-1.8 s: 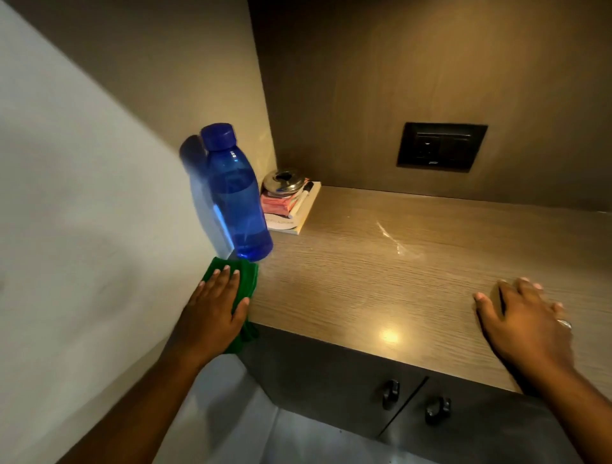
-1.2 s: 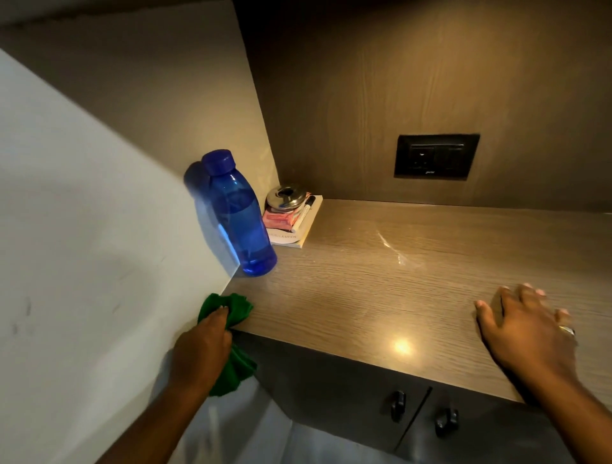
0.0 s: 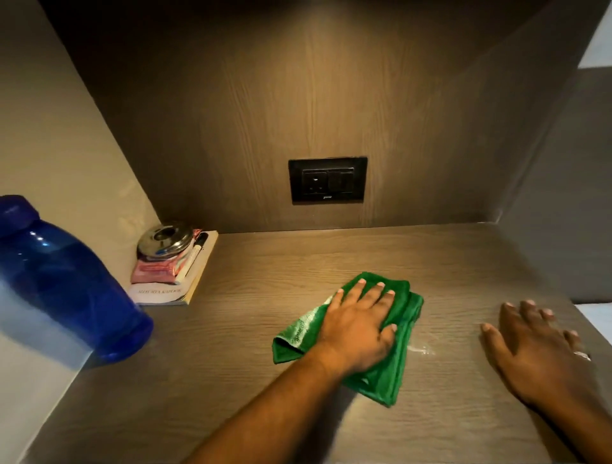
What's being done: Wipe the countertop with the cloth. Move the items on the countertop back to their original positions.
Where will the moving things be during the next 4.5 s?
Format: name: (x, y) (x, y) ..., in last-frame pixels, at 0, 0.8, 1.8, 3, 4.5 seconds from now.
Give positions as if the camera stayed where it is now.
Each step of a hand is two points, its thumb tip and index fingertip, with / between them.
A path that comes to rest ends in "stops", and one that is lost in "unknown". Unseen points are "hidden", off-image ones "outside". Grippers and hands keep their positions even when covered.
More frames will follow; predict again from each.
green cloth: (363, 335) (429, 336) (390, 388) hidden outside
left hand: (393, 326)/(389, 291) (458, 334)/(456, 299) (279, 325)/(272, 309) (525, 418)/(526, 411) outside
right hand: (487, 322)/(507, 305) (516, 327)/(513, 312) (354, 343)/(365, 311) (599, 411)/(574, 395) outside

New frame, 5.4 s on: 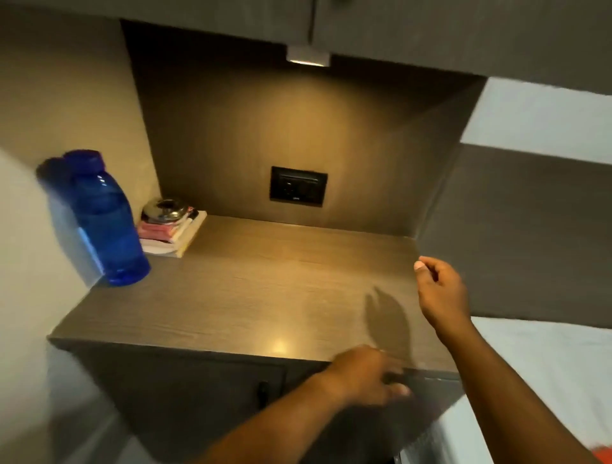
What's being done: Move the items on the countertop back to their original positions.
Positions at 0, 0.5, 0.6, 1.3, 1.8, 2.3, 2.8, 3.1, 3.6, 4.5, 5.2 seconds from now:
blue water bottle: (107, 220) (107, 220) (107, 220) (186, 227) (365, 225) (382, 229) stops
round steel ashtray: (164, 209) (164, 209) (164, 209) (164, 209) (164, 209) (164, 209) (164, 209) (164, 209) (163, 207) (211, 248) (223, 244)
pink wet wipes pack: (161, 229) (161, 229) (161, 229) (161, 229) (161, 229) (161, 229) (161, 229) (161, 229) (161, 229) (161, 229) (169, 219)
left hand: (406, 389)/(397, 375) (83, 249)/(62, 238) (92, 251)/(73, 235) (192, 276)/(177, 257) (345, 260)/(344, 237) (347, 266)/(349, 242) (164, 230)/(162, 221) (131, 221)/(128, 210) (141, 210)/(141, 202) (172, 223)/(180, 219) (179, 224)/(158, 214)
right hand: (421, 263)/(420, 257) (163, 225)/(178, 221) (128, 225)/(149, 212) (156, 240)/(187, 207) (342, 217)/(376, 213) (363, 228)/(399, 225) (208, 220)/(226, 217) (167, 203)/(174, 213) (171, 202)/(178, 210) (201, 214)/(213, 221) (168, 236)/(178, 237)

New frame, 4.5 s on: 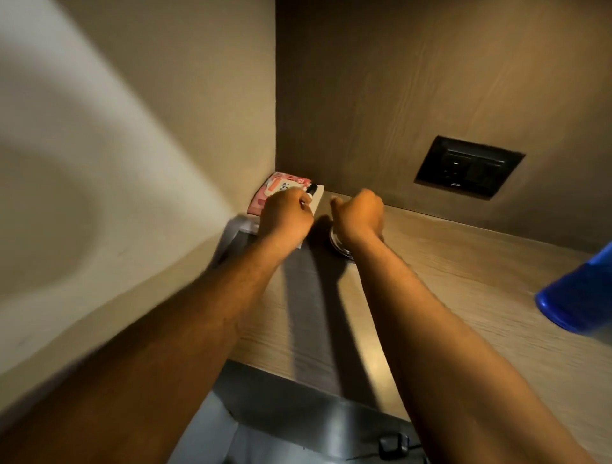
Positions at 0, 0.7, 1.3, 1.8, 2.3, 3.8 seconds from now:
round steel ashtray: (340, 241) (357, 239) stops
pink wet wipes pack: (275, 189) (288, 195) (465, 284) (475, 273) (463, 273) (463, 273)
white marker with black cap: (310, 192) (303, 207) (563, 361) (569, 363) stops
white paperback book: (308, 209) (308, 209) (308, 209) (308, 209) (298, 210) (391, 350)
left hand: (301, 205)/(309, 200) (301, 203)/(276, 187) (465, 309)/(447, 271) (459, 286)/(463, 251) (277, 219)/(273, 210) (347, 394)/(341, 352)
right hand: (336, 197)/(347, 206) (291, 220)/(301, 221) (561, 389)/(567, 407) (570, 387)/(589, 395) (304, 234)/(307, 244) (402, 390)/(415, 384)

